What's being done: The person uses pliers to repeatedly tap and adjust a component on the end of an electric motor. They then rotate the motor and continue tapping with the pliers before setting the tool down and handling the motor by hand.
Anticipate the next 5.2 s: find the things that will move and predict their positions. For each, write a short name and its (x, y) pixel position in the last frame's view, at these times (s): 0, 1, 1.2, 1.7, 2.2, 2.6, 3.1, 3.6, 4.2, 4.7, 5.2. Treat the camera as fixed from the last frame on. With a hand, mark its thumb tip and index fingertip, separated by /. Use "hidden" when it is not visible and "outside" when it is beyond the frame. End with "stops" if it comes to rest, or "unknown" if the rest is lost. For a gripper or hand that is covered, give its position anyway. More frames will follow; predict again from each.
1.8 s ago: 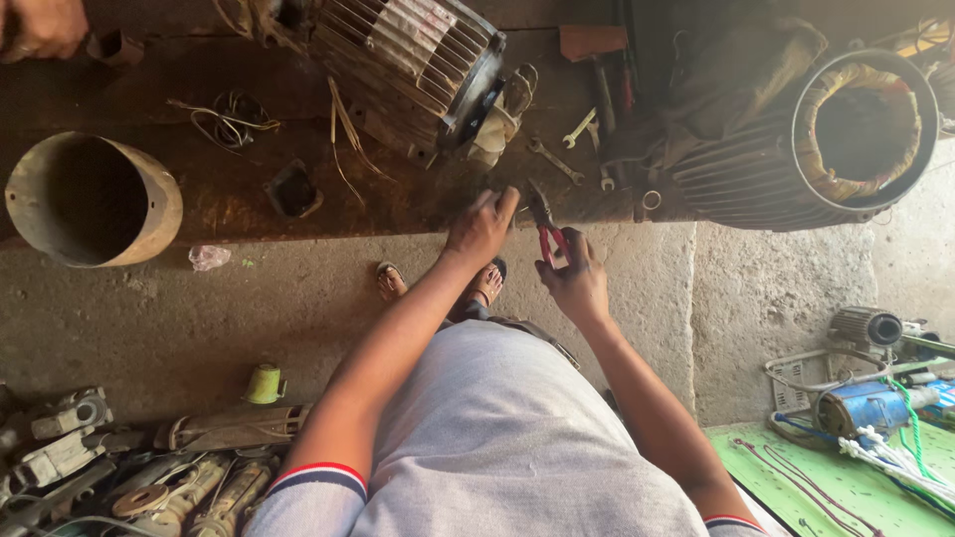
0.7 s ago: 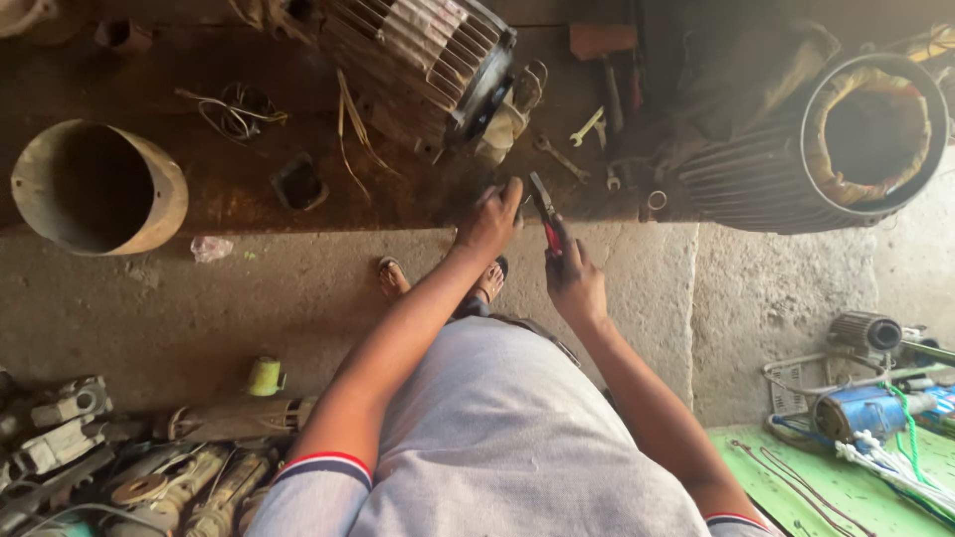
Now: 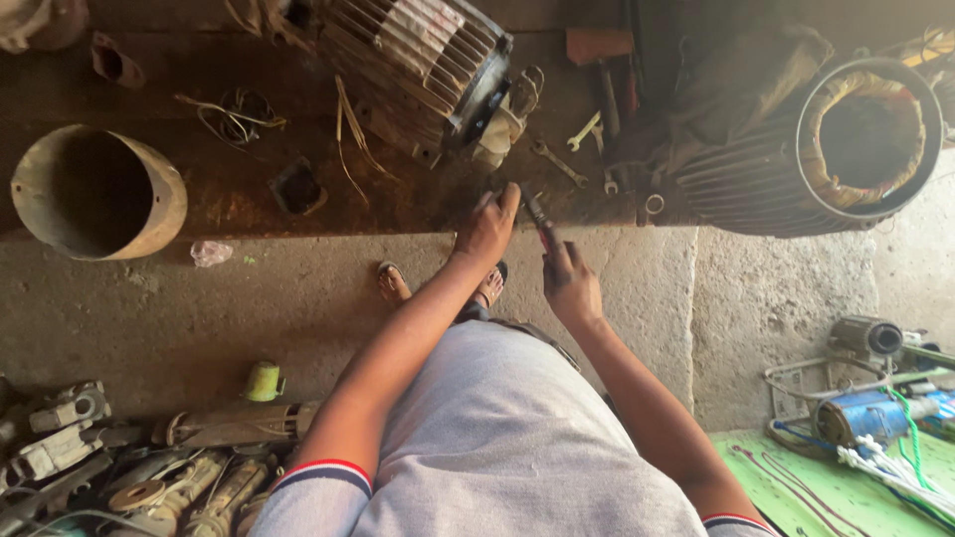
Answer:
red-handled pliers: (543, 230) (550, 224) (544, 231) (564, 224) (550, 233) (555, 223) (577, 198) (580, 166) stops
metal hammer: (609, 98) (609, 98) (609, 98) (609, 98) (609, 98) (609, 98) (609, 98) (609, 83) (619, 68) (733, 109) (563, 173)
thin metal cotter pin: (528, 205) (525, 206) (524, 205) (524, 201) hidden hidden hidden hidden hidden (541, 53) (543, 51)
left hand: (506, 210)/(513, 189) (505, 209)/(510, 182) (502, 207)/(507, 178) (505, 208)/(500, 186) (507, 209)/(511, 185) (511, 210)/(512, 195) (493, 220)/(497, 210) (511, 84)/(481, 76) (527, 96)/(518, 62) (529, 64)/(517, 42) (527, 58)/(524, 33)
right hand: (548, 263)/(553, 225) (552, 254)/(558, 216) (548, 261)/(551, 225) (564, 257)/(576, 219) (552, 259)/(550, 220) (559, 246)/(559, 211) (582, 210)/(605, 185) (590, 112)/(613, 91) (604, 102)/(608, 104) (696, 182)/(711, 166) (555, 215)/(546, 217)

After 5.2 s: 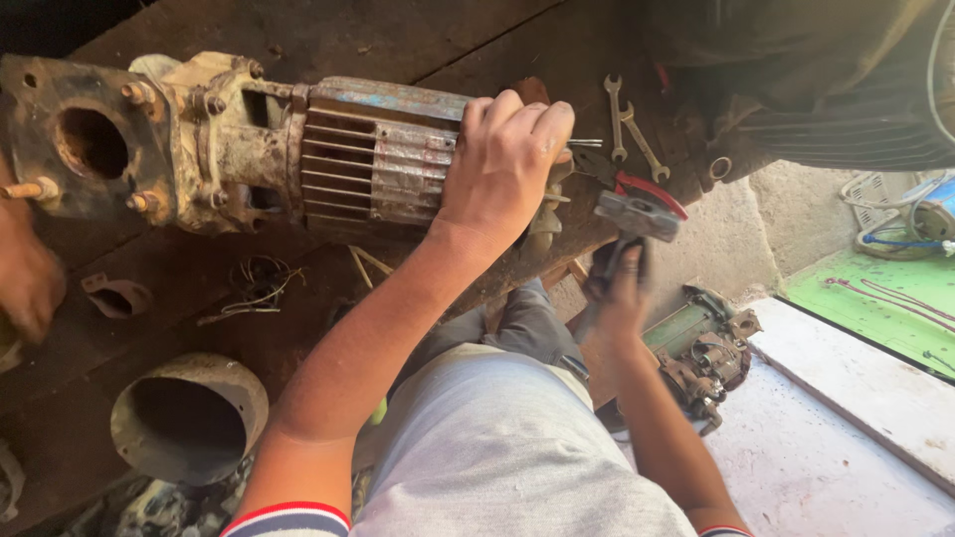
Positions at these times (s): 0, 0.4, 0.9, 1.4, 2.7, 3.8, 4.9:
metal hammer: (633, 227) (605, 231) (643, 155) hidden (617, 143) stops
thin metal cotter pin: (583, 143) (590, 147) (593, 148) (621, 235) (561, 237) (549, 231) hidden
motor's plastic cooling fan: (551, 197) (554, 201) (548, 225) (542, 192) (534, 205) (538, 180) (553, 162)
left hand: (564, 150)/(556, 136) (568, 153)/(561, 141) (588, 164)/(572, 145) (632, 260)/(657, 235) (534, 271)/(549, 206) (527, 250)/(542, 193) (546, 223)/(538, 214)
right hand: (627, 249)/(613, 245) (612, 265)/(628, 240) (647, 194)/(658, 159) (622, 246)/(607, 232) (586, 247)/(595, 248) (554, 244)/(558, 245) (555, 235)/(568, 234)

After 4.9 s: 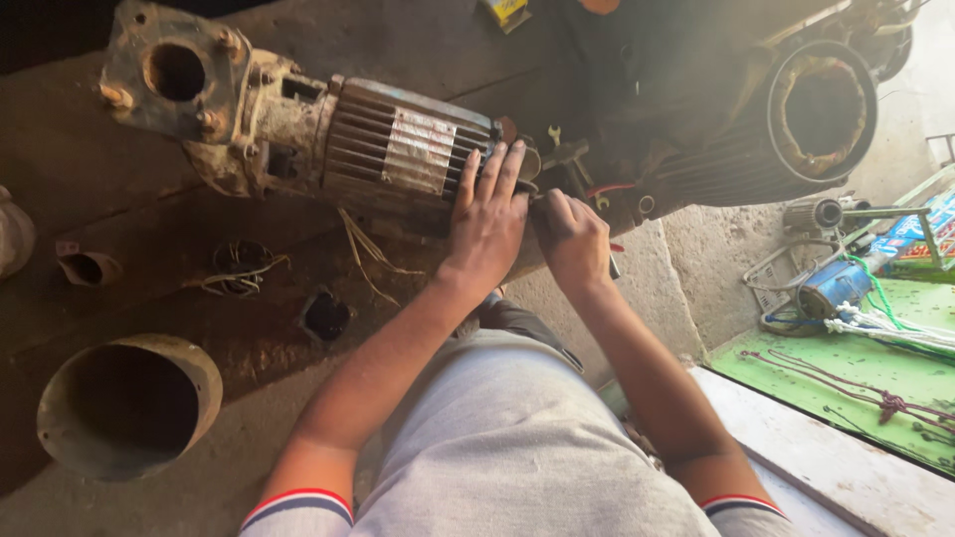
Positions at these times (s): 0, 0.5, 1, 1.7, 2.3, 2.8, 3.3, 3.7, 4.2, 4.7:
red-handled pliers: (600, 191) (600, 191) (600, 191) (600, 191) (603, 229) (611, 220) (591, 225) (593, 226) (610, 209) (627, 222)
motor's plastic cooling fan: (527, 173) (525, 179) (518, 179) (522, 182) (528, 191) (526, 197) (523, 191) (527, 191) (523, 188) (532, 190)
left hand: (525, 205)/(518, 202) (519, 206)/(514, 204) (525, 218)/(514, 204) (524, 208)/(510, 210) (515, 208)/(519, 195) (521, 217)/(517, 179) (523, 210)/(519, 167) stops
right hand: (534, 212)/(544, 208) (535, 227)/(536, 213) (554, 227)/(540, 202) (576, 218)/(582, 194) (606, 239)/(601, 205) (607, 235)/(591, 210) (600, 237)/(582, 206) (604, 235)/(580, 208) (613, 235)/(601, 198) (617, 240)/(617, 201)

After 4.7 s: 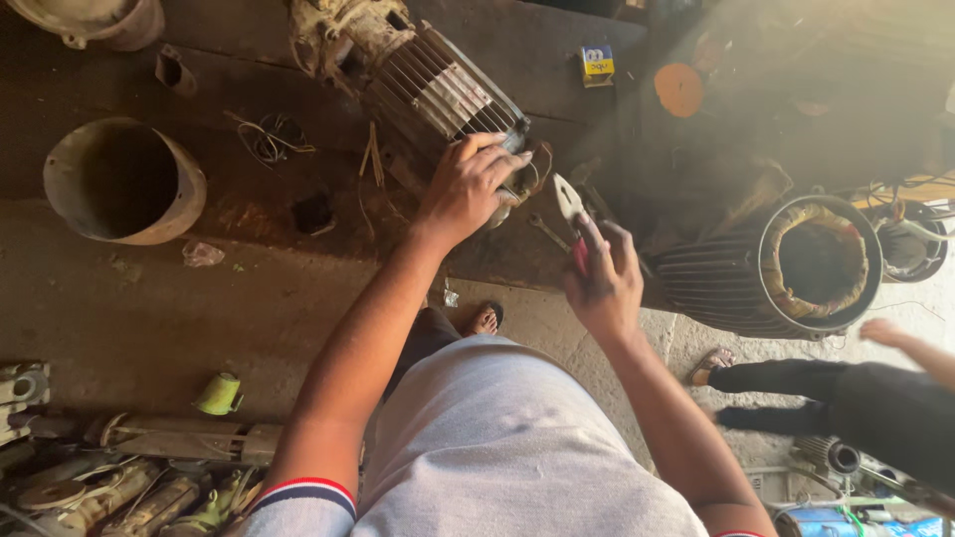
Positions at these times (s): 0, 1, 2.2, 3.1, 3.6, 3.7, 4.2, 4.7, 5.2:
red-handled pliers: (576, 224) (568, 235) (589, 249) (581, 251) (612, 240) (617, 224) (632, 218) (627, 221) (618, 219)
motor's plastic cooling fan: (524, 179) (528, 176) (521, 177) (511, 214) (557, 173) stops
left hand: (512, 193)/(525, 153) (507, 191)/(527, 152) (518, 196)/(502, 184) (513, 206)/(531, 169) (539, 200)/(538, 187) (541, 201)/(540, 184) (538, 200)/(537, 186) stops
right hand: (572, 260)/(582, 213) (563, 272)/(573, 228) (559, 272)/(562, 244) (546, 270)/(549, 253) (594, 272)/(599, 250) (603, 260)/(606, 236) (618, 259)/(615, 230) (613, 257)/(609, 230) (615, 257)/(603, 228)

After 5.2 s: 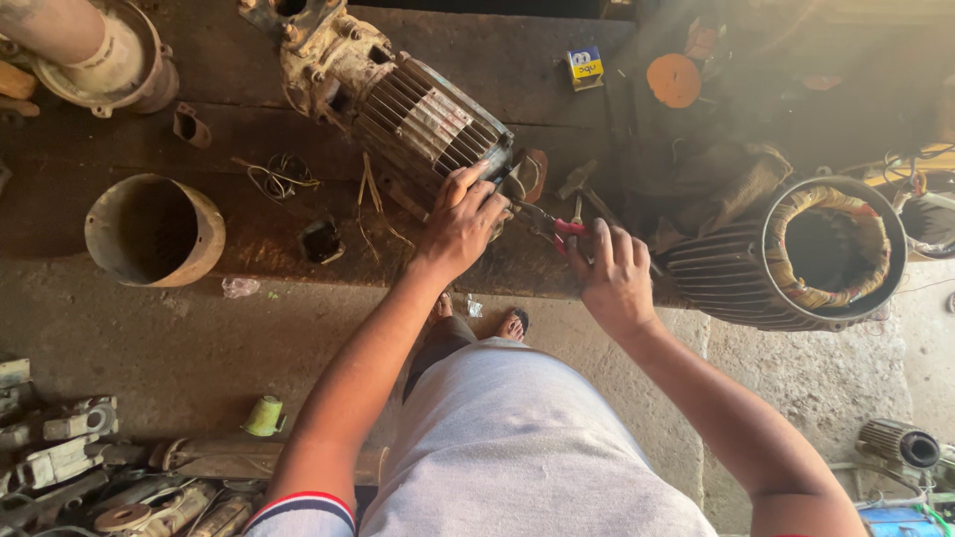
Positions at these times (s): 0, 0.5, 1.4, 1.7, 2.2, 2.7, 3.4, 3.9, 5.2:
red-handled pliers: (555, 227) (557, 226) (593, 272) (563, 259) (544, 248) (545, 249) (517, 228) stops
motor's plastic cooling fan: (516, 188) (516, 188) (519, 178) (521, 174) (489, 216) (503, 183) (478, 189) (478, 178) (483, 173)
left hand: (507, 211)/(500, 202) (505, 214)/(501, 202) (511, 199)/(502, 194) (508, 194)/(502, 188) (507, 202)/(497, 197) (494, 144)/(488, 125) (482, 190)/(486, 177) (482, 188)/(482, 178) (474, 211)/(494, 180)
right hand: (587, 260)/(571, 233) (600, 254)/(568, 231) (599, 292)/(609, 271) (571, 278)/(570, 261) (542, 281)/(549, 251) (544, 283)/(559, 252) (529, 233)/(535, 220) (527, 243)/(549, 226) (524, 236)/(546, 237)

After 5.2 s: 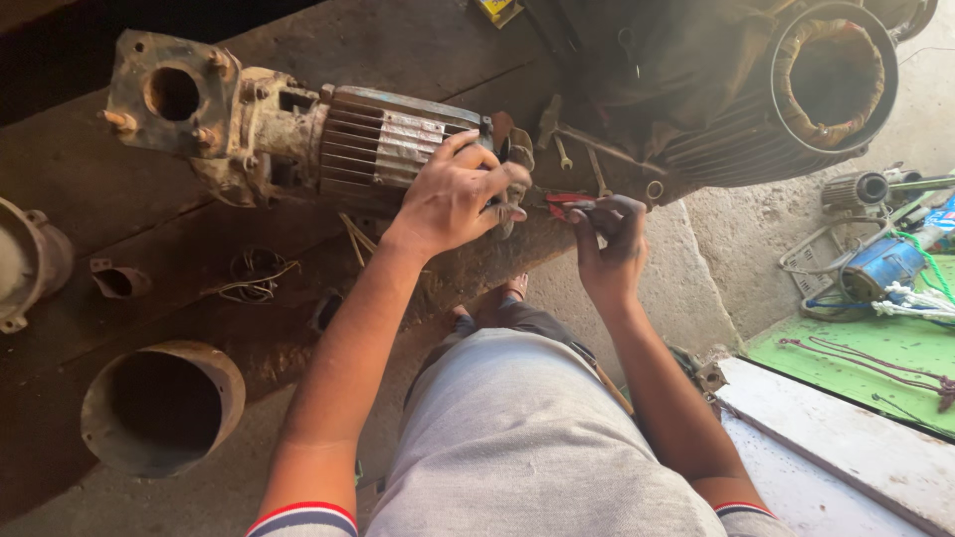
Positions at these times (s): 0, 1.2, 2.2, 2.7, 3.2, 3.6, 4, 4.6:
red-handled pliers: (566, 204) (551, 204) (531, 209) (522, 201) (516, 202) (519, 200) (526, 205) (541, 224)
motor's plastic cooling fan: (515, 173) (509, 184) (504, 190) (501, 196) stops
left hand: (520, 214)/(526, 174) (509, 225)/(522, 147) (510, 227)/(522, 141) (507, 227)/(520, 142) (503, 222)/(520, 142) (505, 226)/(521, 144) stops
right hand: (578, 212)/(603, 204) (553, 198)/(559, 191) (530, 213)/(526, 210) (527, 209)/(513, 201) (517, 213)/(510, 202) (528, 220)/(511, 200) (530, 217)/(509, 213) (528, 208)/(510, 203)

